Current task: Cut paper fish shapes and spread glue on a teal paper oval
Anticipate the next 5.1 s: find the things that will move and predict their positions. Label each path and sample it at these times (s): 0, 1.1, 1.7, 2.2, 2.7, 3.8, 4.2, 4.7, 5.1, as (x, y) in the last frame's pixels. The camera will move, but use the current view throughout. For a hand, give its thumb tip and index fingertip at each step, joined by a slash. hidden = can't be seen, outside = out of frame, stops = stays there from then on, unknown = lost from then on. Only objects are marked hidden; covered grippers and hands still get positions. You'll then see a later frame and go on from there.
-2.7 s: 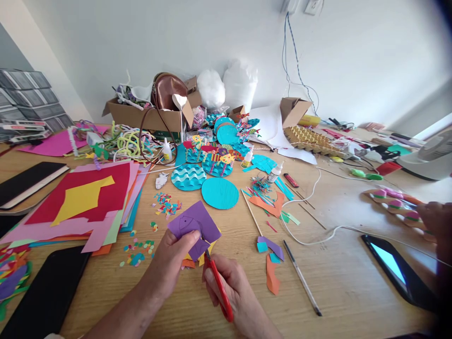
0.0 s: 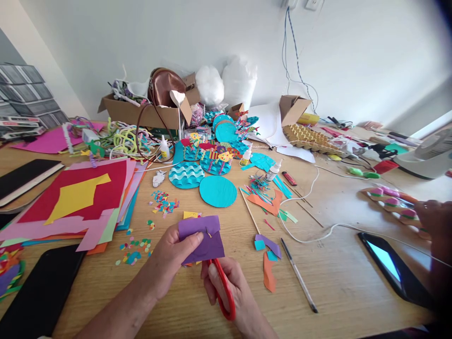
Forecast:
purple paper with fish drawing: (201, 238) (196, 243) (194, 245) (193, 244) (194, 227) (196, 231) (196, 233) (194, 235) (193, 238)
left hand: (204, 233)/(208, 229) (198, 238)/(204, 240) (196, 241)/(198, 245) (197, 234)/(202, 234) (197, 223)/(199, 229) (200, 228)/(196, 238) (200, 229)/(197, 238) (198, 229)/(200, 233) (199, 232)/(204, 234)
right hand: (210, 262)/(204, 283) (207, 270)/(214, 297) (203, 271)/(215, 298) (204, 270)/(217, 296) (205, 255)/(201, 280) (206, 259)/(202, 283) (207, 260)/(205, 286) (206, 263)/(207, 289) (206, 266)/(211, 293)

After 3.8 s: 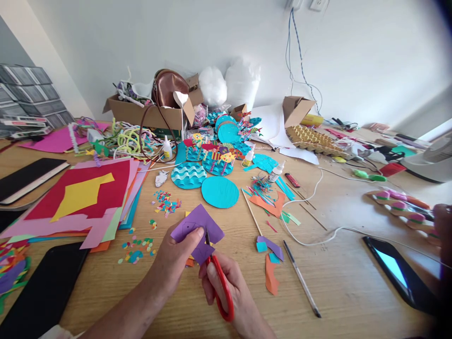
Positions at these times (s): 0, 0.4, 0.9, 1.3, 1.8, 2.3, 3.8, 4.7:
red-handled scissors: (219, 276) (220, 277) (220, 280) (220, 281) (221, 284) (221, 283) (220, 286) (219, 281)
purple paper with fish drawing: (198, 232) (198, 233) (196, 236) (195, 238) (195, 240) (195, 240) (193, 245) (193, 239)
left hand: (202, 228)/(198, 238) (202, 229)/(199, 238) (200, 229)/(202, 234) (201, 233)/(206, 235) (201, 235)/(204, 236) (202, 235)/(206, 238) (200, 244)/(205, 245) (200, 236)/(205, 236)
right hand: (208, 260)/(204, 283) (208, 261)/(206, 287) (208, 263)/(209, 289) (208, 266)/(213, 294) (207, 269)/(215, 296) (208, 267)/(211, 293) (205, 275)/(217, 300) (204, 270)/(216, 294)

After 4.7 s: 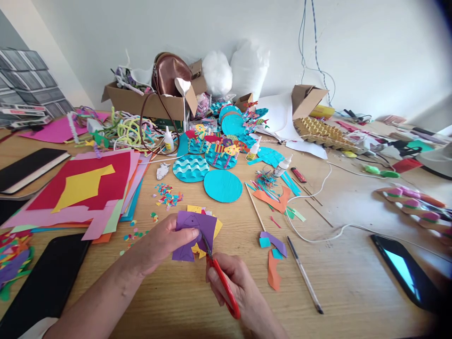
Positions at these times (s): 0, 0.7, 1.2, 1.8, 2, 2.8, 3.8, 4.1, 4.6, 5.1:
purple paper with fish drawing: (195, 234) (196, 234) (197, 233) (199, 236) (200, 237) (203, 238) (200, 240) stops
left hand: (202, 232)/(207, 231) (204, 232)/(204, 237) (206, 232)/(206, 236) (205, 228)/(208, 228) (207, 229)/(210, 233) (211, 230)/(211, 236) (209, 234)/(208, 239) (209, 230)/(210, 239) (208, 235)/(211, 242) (209, 237)/(208, 244)
right hand: (206, 266)/(217, 290) (207, 264)/(213, 288) (208, 263)/(220, 289) (212, 263)/(214, 288) (213, 262)/(206, 284) (215, 261)/(211, 284) (214, 262)/(211, 286) (214, 263)/(213, 287) (215, 263)/(215, 288) (213, 264)/(217, 289)

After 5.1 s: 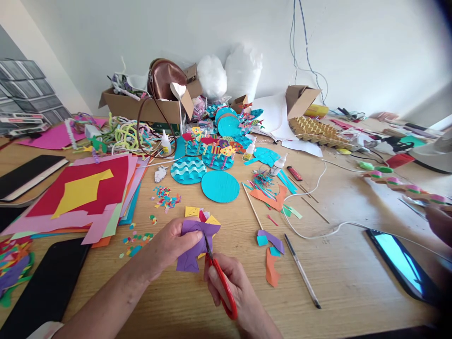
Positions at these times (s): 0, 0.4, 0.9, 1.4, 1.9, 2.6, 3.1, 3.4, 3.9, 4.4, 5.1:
red-handled scissors: (220, 276) (219, 276) (219, 275) (221, 276) (221, 276) (221, 276) (221, 275) (220, 276) (221, 276) (221, 276) (230, 283)
purple paper with fish drawing: (196, 242) (193, 242) (192, 241) (193, 243) (192, 245) (192, 243) (192, 247) (191, 247) (191, 246) (193, 248) (204, 254)
left hand: (206, 236)/(205, 243) (205, 235)/(205, 242) (204, 234)/(202, 240) (207, 235)/(210, 242) (205, 236)/(206, 244) (205, 233)/(207, 238) (206, 237)/(207, 243) (204, 237)/(204, 243) (204, 234)/(206, 239) (208, 237)/(208, 245) (222, 244)/(219, 251)
right hand: (210, 262)/(215, 287) (208, 264)/(216, 289) (209, 264)/(213, 290) (210, 265)/(212, 289) (210, 264)/(214, 290) (209, 264)/(213, 289) (210, 264)/(216, 289) (209, 264)/(214, 289) (207, 263)/(215, 289) (211, 264)/(217, 288) (220, 266)/(224, 295)

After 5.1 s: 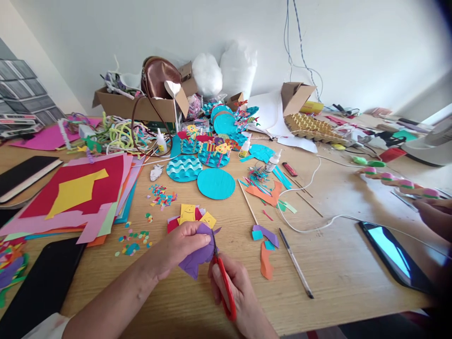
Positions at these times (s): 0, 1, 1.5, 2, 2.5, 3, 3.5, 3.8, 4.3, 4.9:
red-handled scissors: (223, 276) (237, 240) (237, 217) (227, 216) (202, 256) (199, 257) (201, 258) (201, 258) (202, 257) (204, 260)
purple paper with fish drawing: (198, 249) (206, 249) (205, 217) (190, 214) (168, 204) (169, 206) (172, 207) (172, 208) (173, 208) (173, 211)
left hand: (215, 238)/(212, 245) (217, 248)/(209, 255) (208, 223)/(208, 225) (201, 224)/(199, 232) (181, 207)/(178, 220) (184, 208)/(186, 222) (186, 209)/(187, 224) (187, 210)/(187, 225) (188, 211)/(188, 225) (170, 199)/(175, 195)
right hand: (213, 260)/(217, 288) (217, 245)/(224, 241) (219, 215)/(225, 214) (206, 216)/(214, 214) (187, 240)/(197, 263) (181, 245)/(195, 263) (184, 246)/(194, 265) (184, 246)/(195, 263) (186, 245)/(195, 263) (193, 246)/(206, 264)

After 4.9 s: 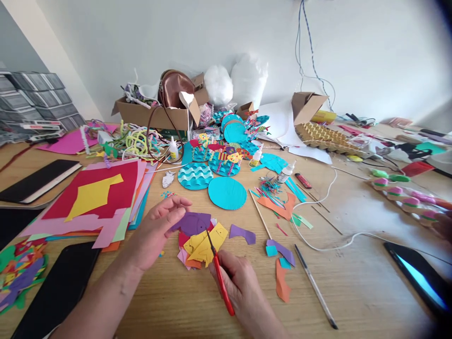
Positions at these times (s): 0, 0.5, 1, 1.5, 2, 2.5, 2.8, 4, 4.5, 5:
red-handled scissors: (220, 276) (228, 279) (230, 280) (231, 281) (233, 280) (236, 281) (236, 282) (239, 288) (247, 256) (254, 237)
purple paper with fish drawing: (191, 223) (193, 239) (195, 242) (200, 246) (204, 248) (207, 252) (208, 252) (208, 254) (215, 272) (217, 228)
left hand: (189, 210)/(192, 206) (203, 235)/(205, 236) (209, 234)/(205, 236) (215, 233)/(213, 238) (217, 237)/(216, 243) (221, 238)/(217, 247) (223, 239)/(218, 247) (224, 244)/(219, 250) (228, 263)/(219, 261) (227, 234)/(219, 246)
right hand: (208, 260)/(222, 280) (215, 266)/(229, 287) (216, 268)/(228, 290) (218, 268)/(226, 292) (219, 267)/(228, 292) (224, 265)/(222, 290) (225, 265)/(223, 290) (229, 272)/(233, 300) (226, 257)/(235, 255) (238, 230)/(241, 236)

